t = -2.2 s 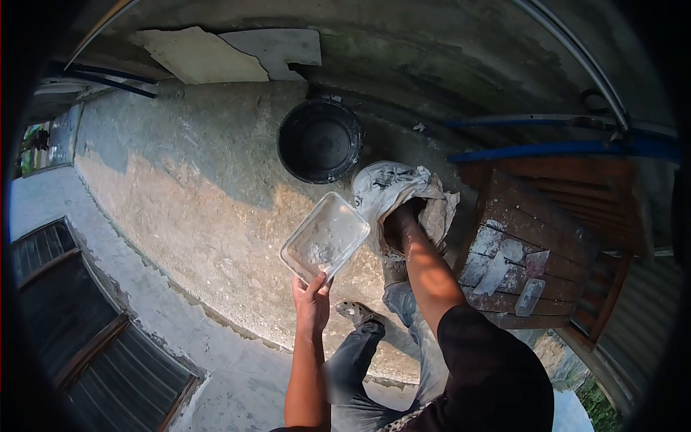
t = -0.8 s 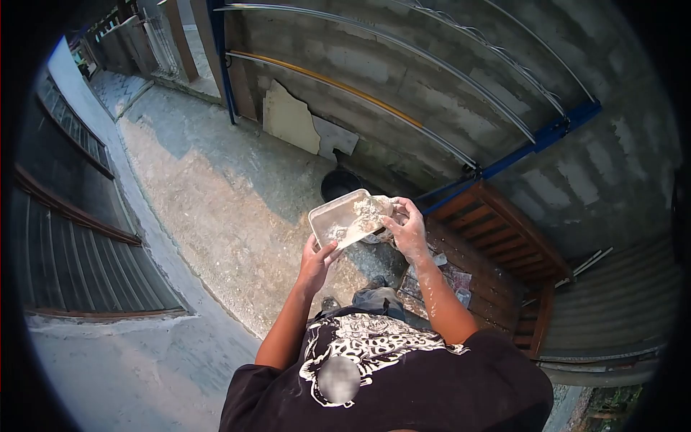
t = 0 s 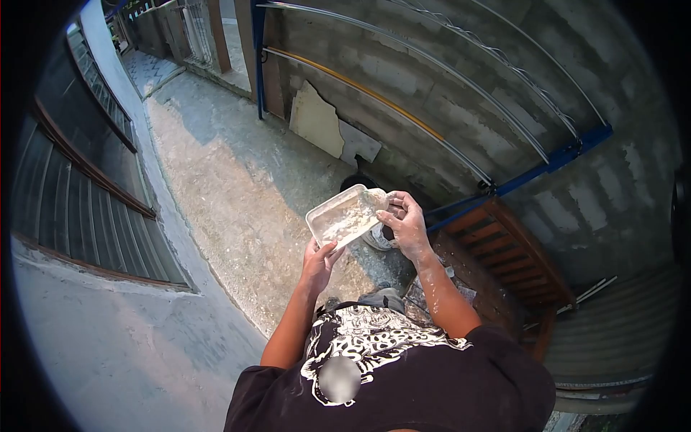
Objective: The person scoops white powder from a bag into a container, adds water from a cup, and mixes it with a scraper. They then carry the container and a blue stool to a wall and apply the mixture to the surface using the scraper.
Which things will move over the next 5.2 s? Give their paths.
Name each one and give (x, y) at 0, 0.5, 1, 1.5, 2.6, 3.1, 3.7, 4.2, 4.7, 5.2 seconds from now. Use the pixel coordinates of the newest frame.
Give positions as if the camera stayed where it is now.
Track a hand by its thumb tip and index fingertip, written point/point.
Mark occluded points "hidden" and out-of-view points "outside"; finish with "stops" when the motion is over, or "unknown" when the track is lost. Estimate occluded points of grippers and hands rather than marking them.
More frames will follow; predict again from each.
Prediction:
rectangular plastic container: (342, 217) (346, 219) (350, 222) (336, 226) (348, 218) (374, 226) (418, 261) (466, 291) (493, 305) (498, 303)
small clear plastic cup: (377, 201) (382, 203) (382, 200) (382, 207) (384, 208) (430, 219) (466, 257) (505, 300) (520, 310) (530, 304)
left hand: (337, 243)/(331, 230) (339, 244)/(335, 230) (341, 247)/(336, 235) (328, 250)/(322, 239) (341, 243)/(336, 232) (364, 247)/(355, 235) (406, 277)/(398, 265) (460, 308)/(451, 296) (486, 322)/(481, 312) (493, 323)/(486, 310)
right hand: (379, 213)/(387, 197) (381, 221)/(390, 202) (393, 210)/(398, 201) (395, 216)/(400, 206) (386, 220)/(394, 207) (439, 230)/(438, 224) (472, 268)/(473, 266) (510, 309)/(509, 305) (523, 320)/(523, 315) (532, 314)/(535, 308)

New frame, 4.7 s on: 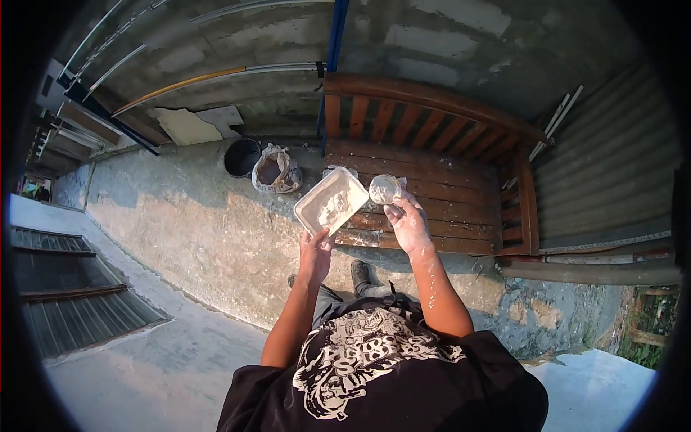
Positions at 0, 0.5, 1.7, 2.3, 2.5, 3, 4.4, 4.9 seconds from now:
rectangular plastic container: (331, 203) (327, 200) (328, 203) (328, 219) (325, 224) (319, 217) (153, 262) (114, 289)
small clear plastic cup: (384, 190) (370, 178) (371, 177) (374, 207) (367, 208) hidden hidden hidden
flat red plaster-stained scraper: (393, 188) (393, 188) (393, 188) (393, 188) (393, 188) (393, 188) (217, 188) (106, 240)
left hand: (327, 231)/(322, 219) (328, 230)/(317, 215) (326, 234)/(319, 220) (327, 239)/(320, 232) (325, 239)/(319, 234) (320, 231)/(316, 229) (155, 285)/(156, 274) (119, 307)/(119, 296)
right hand: (397, 201)/(398, 193) (383, 191)/(389, 179) (386, 187)/(389, 178) (377, 211)/(377, 210) (370, 211)/(373, 209) (353, 204)/(361, 186) (198, 184)/(196, 185) (94, 250)/(95, 240)

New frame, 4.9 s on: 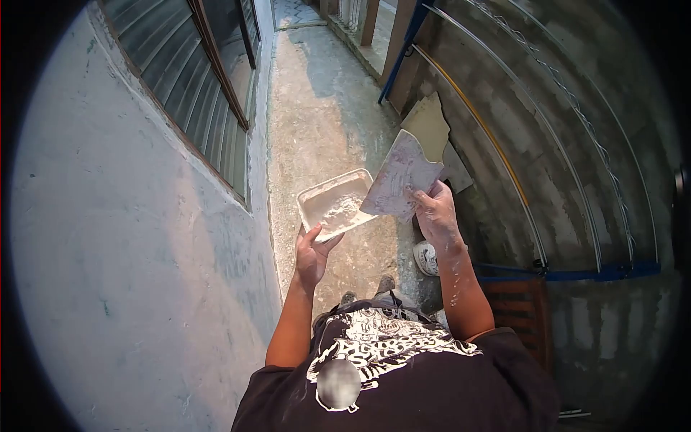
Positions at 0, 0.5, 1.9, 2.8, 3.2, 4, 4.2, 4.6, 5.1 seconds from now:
rectangular plastic container: (336, 205) (314, 189) (354, 128) (330, 128) (340, 122) (353, 127) (355, 128) (356, 128) (372, 127)
flat red plaster-stained scraper: (402, 178) (403, 127) (402, 93) (386, 89) (387, 83) (359, 97) (358, 105) (361, 97) (369, 94)
left hand: (318, 226)/(325, 213) (295, 208)/(294, 196) (334, 138)/(338, 135) (313, 142)/(318, 139) (317, 133)/(319, 131) (342, 125)/(326, 130) (343, 124)/(325, 130) (345, 129)/(330, 132) (356, 130)/(342, 132)
right hand: (413, 187)/(411, 173) (406, 126)/(398, 133) (408, 85)/(405, 84) (390, 84)/(386, 84) (391, 80)/(388, 77) (370, 98)/(365, 95) (371, 101)/(364, 98) (373, 96)/(368, 93) (381, 95)/(377, 93)

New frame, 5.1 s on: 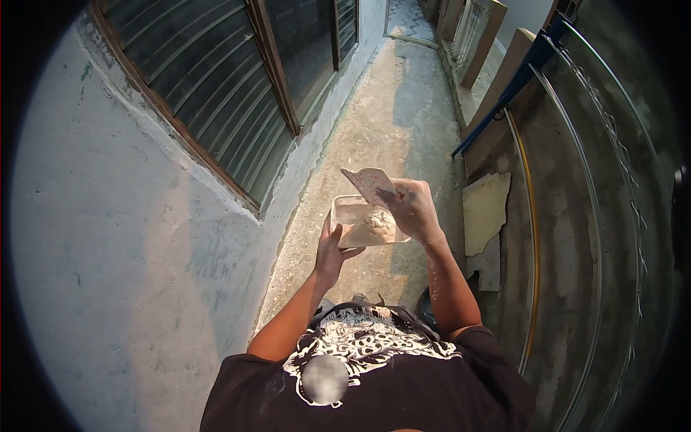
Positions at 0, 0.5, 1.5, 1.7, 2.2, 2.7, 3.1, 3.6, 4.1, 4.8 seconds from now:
rectangular plastic container: (367, 222) (360, 211) (360, 230) (355, 224) (359, 231) (360, 227) (364, 232) (355, 233) (342, 229) (351, 227)
flat red plaster-stained scraper: (370, 186) (350, 220) (347, 208) (365, 195) (348, 202) (365, 197) (357, 200) (351, 207) (346, 214) (351, 188)
left hand: (339, 223)/(333, 212) (338, 223)/(335, 211) (340, 222)/(337, 210) (335, 222)/(335, 212) (335, 220)/(340, 209) (332, 221)/(338, 211) (334, 225)/(338, 214) (323, 224)/(332, 216) (310, 224)/(320, 217) (317, 232)/(321, 227)
right hand: (381, 196)/(380, 190) (371, 219)/(361, 210) (366, 214)/(365, 209) (378, 207)/(377, 205) (369, 208)/(365, 205) (375, 210)/(373, 207) (371, 210)/(369, 206) (368, 214)/(370, 212) (362, 217)/(364, 213) (366, 198)/(369, 194)

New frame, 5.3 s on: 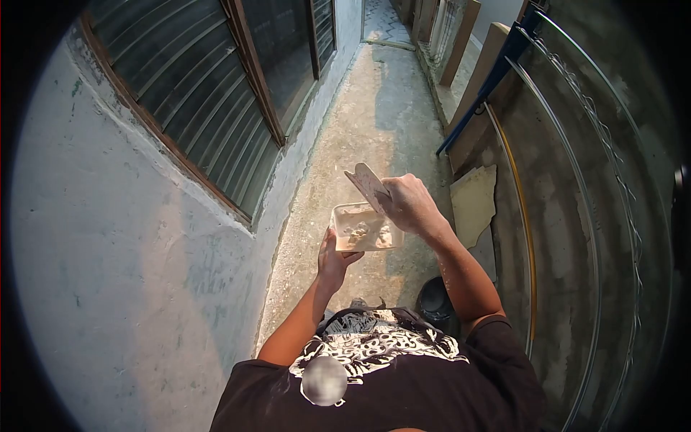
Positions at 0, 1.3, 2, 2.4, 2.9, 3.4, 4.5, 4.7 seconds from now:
rectangular plastic container: (365, 227) (357, 233) (358, 225) (344, 224) (338, 223) (336, 228) (326, 233) (333, 236)
flat red plaster-stained scraper: (368, 187) (359, 198) (367, 197) (356, 197) (337, 198) (335, 205) (315, 199) (329, 200)
left hand: (331, 229)/(342, 224) (332, 215)/(338, 208) (329, 217)/(335, 209) (320, 216)/(326, 210) (311, 221)/(318, 213) (307, 222)/(315, 215) stops
right hand: (379, 196)/(381, 195) (368, 197)/(370, 197) (374, 200)/(375, 197) (366, 202)/(368, 201) (357, 204)/(356, 202) (352, 209)/(353, 206) (324, 207)/(329, 208) (333, 202)/(333, 201)

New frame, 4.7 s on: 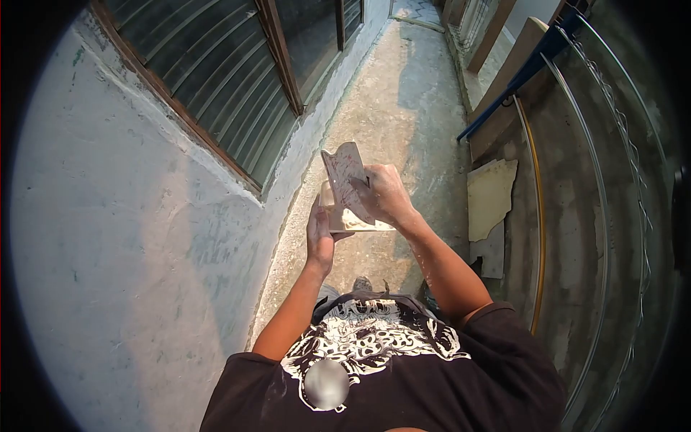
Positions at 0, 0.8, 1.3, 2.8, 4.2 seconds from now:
rectangular plastic container: (348, 218) (346, 207) (352, 200) (350, 202) (348, 205)
flat red plaster-stained scraper: (348, 180) (355, 177) (354, 162) (347, 170) (333, 176)
left hand: (320, 207)/(325, 194) (318, 193)/(326, 180) (317, 196)/(324, 189) (311, 195)/(322, 189) (314, 194)/(317, 182)
right hand: (352, 183)/(352, 181) (365, 185)/(366, 182) (370, 173)/(373, 171) (362, 178)/(362, 172) (354, 181)/(350, 180)

